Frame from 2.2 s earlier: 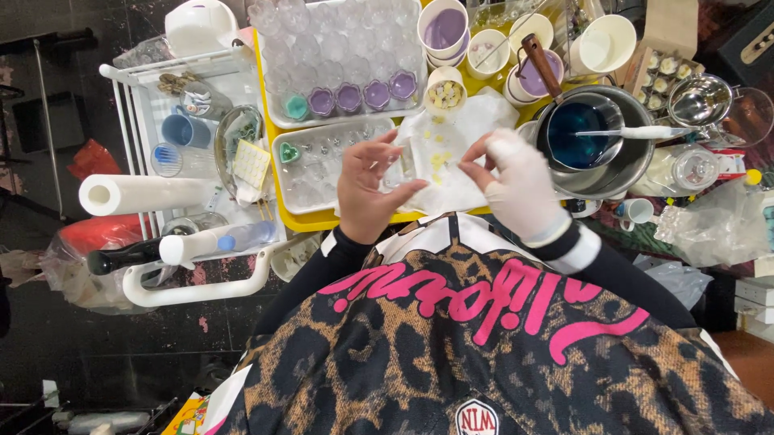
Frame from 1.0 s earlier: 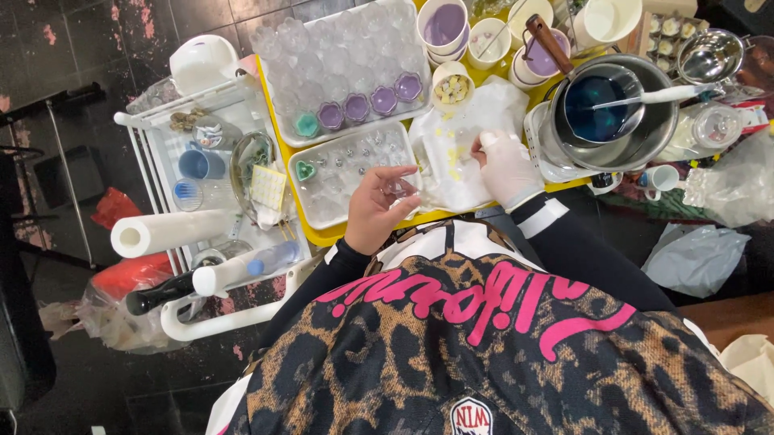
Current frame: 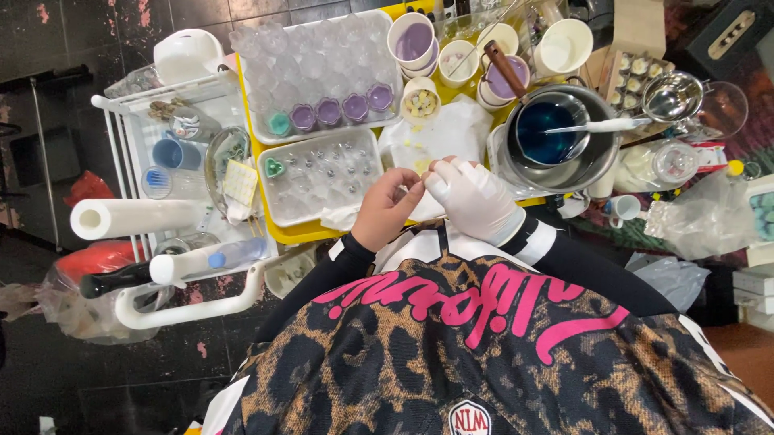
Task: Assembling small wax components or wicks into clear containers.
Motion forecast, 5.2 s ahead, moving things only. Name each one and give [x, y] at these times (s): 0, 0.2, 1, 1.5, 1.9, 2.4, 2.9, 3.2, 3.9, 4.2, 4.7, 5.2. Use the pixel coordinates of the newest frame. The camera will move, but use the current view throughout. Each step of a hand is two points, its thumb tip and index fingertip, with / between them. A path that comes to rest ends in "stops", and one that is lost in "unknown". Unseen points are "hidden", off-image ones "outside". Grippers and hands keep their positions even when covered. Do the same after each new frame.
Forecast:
small clear plastic candle cup: [392, 194] [401, 198] [439, 216] [427, 202] [433, 200] [427, 193] [422, 184] [423, 183] [420, 183] [419, 184] [416, 191] [416, 192]
left hand: [421, 189]/[419, 185] [428, 192]/[428, 190] [443, 220]/[448, 210] [404, 185]/[428, 171] [409, 179]/[436, 184] [387, 175]/[436, 182] [391, 175]/[436, 174] [393, 173]/[438, 174] [393, 178]/[431, 174] [395, 185]/[423, 176] [384, 167]/[432, 176] [380, 169]/[428, 177]
right hand: [438, 194]/[429, 177] [447, 197]/[435, 181] [455, 220]/[448, 212] [458, 209]/[457, 197] [451, 210]/[452, 200] [436, 205]/[438, 196] [427, 200]/[430, 190] [427, 199]/[432, 189] [432, 201]/[432, 189] [427, 201]/[428, 193] stops

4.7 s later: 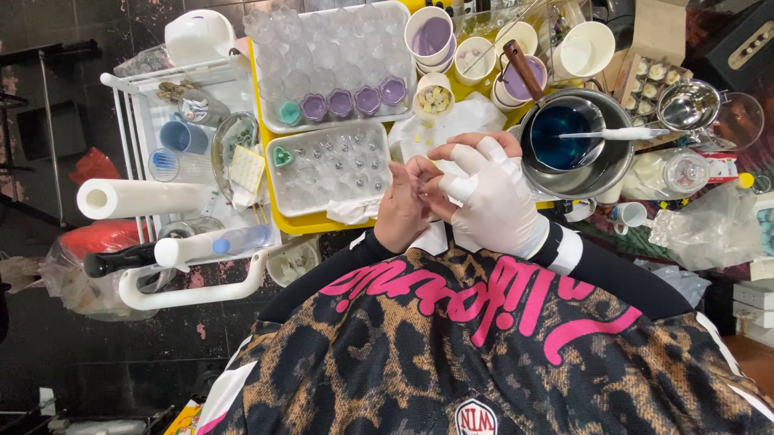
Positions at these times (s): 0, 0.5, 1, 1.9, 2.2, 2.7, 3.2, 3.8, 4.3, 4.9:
small clear plastic candle cup: [422, 187] [422, 188] [422, 189] [427, 192] [425, 193] [411, 197] [383, 200] hidden hidden hidden
left hand: [391, 162]/[438, 174] [387, 163]/[435, 174] [390, 162]/[439, 178] [398, 158]/[444, 182] [395, 159]/[441, 183] [373, 166]/[429, 164] [375, 199]/[376, 191] [286, 179]/[284, 180] [314, 182]/[308, 182] [311, 181]/[301, 178]
right hand: [431, 199]/[434, 188] [430, 199]/[432, 193] [430, 199]/[434, 192] [440, 210]/[434, 199] [438, 209]/[434, 199] [415, 221]/[408, 178] [387, 224]/[377, 178] [411, 219]/[406, 180] [414, 218]/[412, 186] [415, 221]/[411, 189]

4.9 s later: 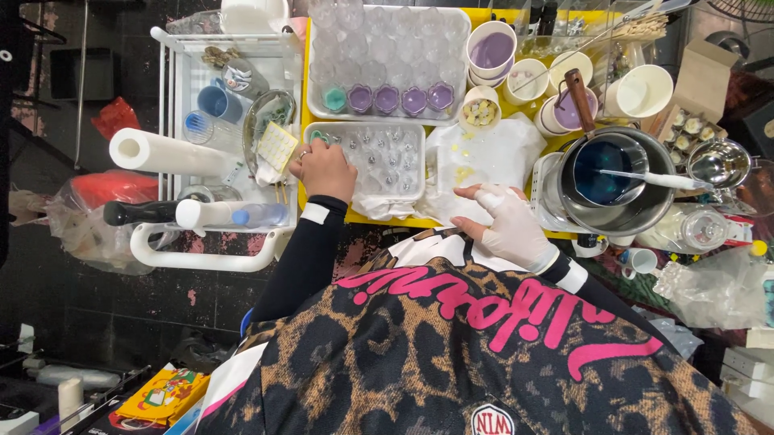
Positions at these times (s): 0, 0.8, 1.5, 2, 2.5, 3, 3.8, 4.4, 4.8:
left hand: [350, 168]/[340, 163] [333, 171]/[339, 168] [369, 185]/[363, 182] [409, 206]/[390, 177] [413, 208]/[395, 170] [414, 208]/[397, 171] [411, 203]/[409, 174] [410, 206]/[407, 177] [412, 198]/[411, 185]
right hand: [456, 225]/[457, 193] [459, 221]/[461, 194] [490, 137]/[495, 130] [489, 131]/[495, 122] [491, 131]/[494, 121] [486, 129]/[492, 113] [475, 131]/[485, 120] [476, 131]/[484, 121] [480, 137]/[487, 136]

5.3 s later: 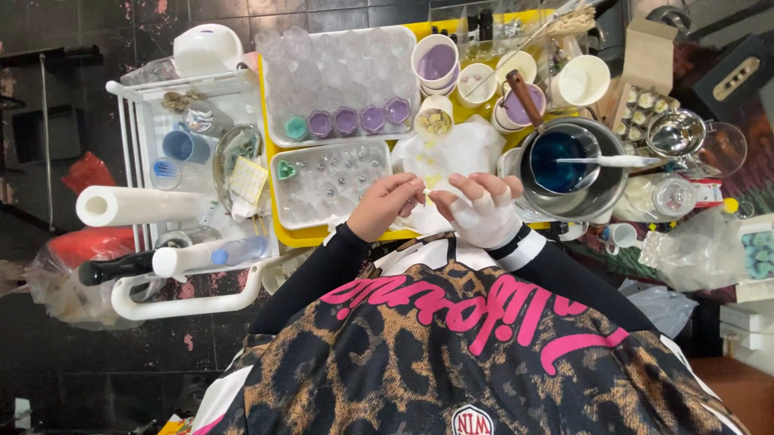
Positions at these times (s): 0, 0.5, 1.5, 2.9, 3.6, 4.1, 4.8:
small clear plastic candle cup: hidden hidden hidden hidden hidden [418, 197] [424, 219]
short candle wick with metal tab: [426, 193] [436, 202] [432, 205] [445, 203] [475, 197] [456, 199] [436, 220]
left hand: [415, 183]/[419, 200] [429, 198]/[428, 205] [427, 201]/[427, 208] [439, 208]/[441, 208] [429, 196]/[424, 194] [428, 197]/[427, 190] [436, 234]/[408, 173]
right hand: [438, 193]/[440, 195] [445, 207]/[449, 193] [442, 212]/[438, 202] [451, 208]/[454, 199] [476, 203]/[478, 203] [461, 203]/[462, 204] [444, 236]/[439, 227]

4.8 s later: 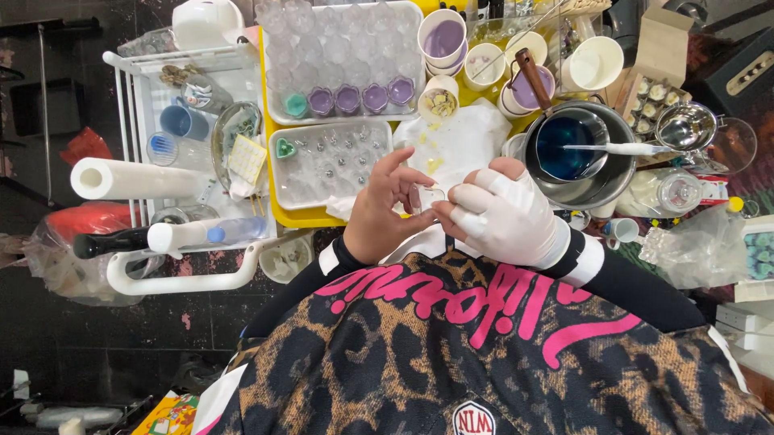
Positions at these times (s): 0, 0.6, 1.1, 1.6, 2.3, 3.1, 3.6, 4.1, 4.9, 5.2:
small clear plastic candle cup: [424, 198] [421, 204] [422, 206] [418, 206] [416, 194] [416, 190] [417, 189] [409, 183] [397, 188] [420, 185]
left hand: [435, 214]/[410, 150] [432, 220]/[406, 152] [433, 220]/[413, 155] [433, 219]/[411, 154] [437, 195]/[413, 170] [432, 186]/[409, 172] [439, 189]/[411, 171] [431, 201]/[394, 161] [413, 199]/[391, 175] [433, 199]/[420, 169]
right hand: [444, 215]/[440, 205] [443, 218]/[435, 203] [445, 221]/[436, 207] [431, 217]/[431, 210] [430, 196]/[429, 185] [428, 191]/[435, 184] [433, 192]/[437, 185] [453, 193]/[460, 187] [450, 189]/[455, 188] [526, 119]/[537, 110]

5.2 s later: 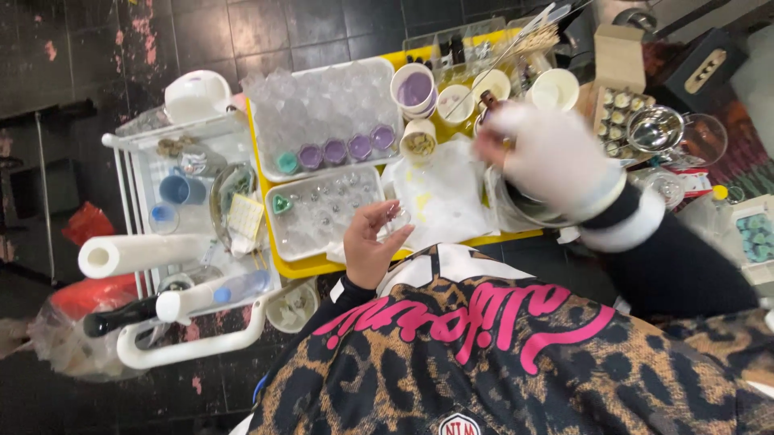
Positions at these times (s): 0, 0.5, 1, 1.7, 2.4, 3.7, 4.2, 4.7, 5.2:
small clear plastic candle cup: [395, 220] [401, 227] [405, 221] [416, 207] [447, 202] [432, 233] [434, 236] [427, 240] [427, 238]
thin wooden stick: hidden hidden hidden hidden [473, 195] [445, 227] [446, 228] [441, 230] hidden
left hand: [410, 231]/[392, 205] [415, 235]/[397, 213] [418, 227]/[399, 205] [429, 215]/[412, 192] [458, 226]/[444, 180] [455, 255]/[433, 223] [460, 255]/[439, 225] [455, 255]/[436, 228] [452, 257]/[433, 224]
right hand: [475, 150]/[484, 141] [498, 26]/[505, 18] [482, 44]/[479, 34] [488, 41]/[488, 36] [474, 198]/[485, 189] [455, 252]/[445, 231] [457, 250]/[451, 229] [450, 251]/[445, 236] [449, 250]/[440, 235]

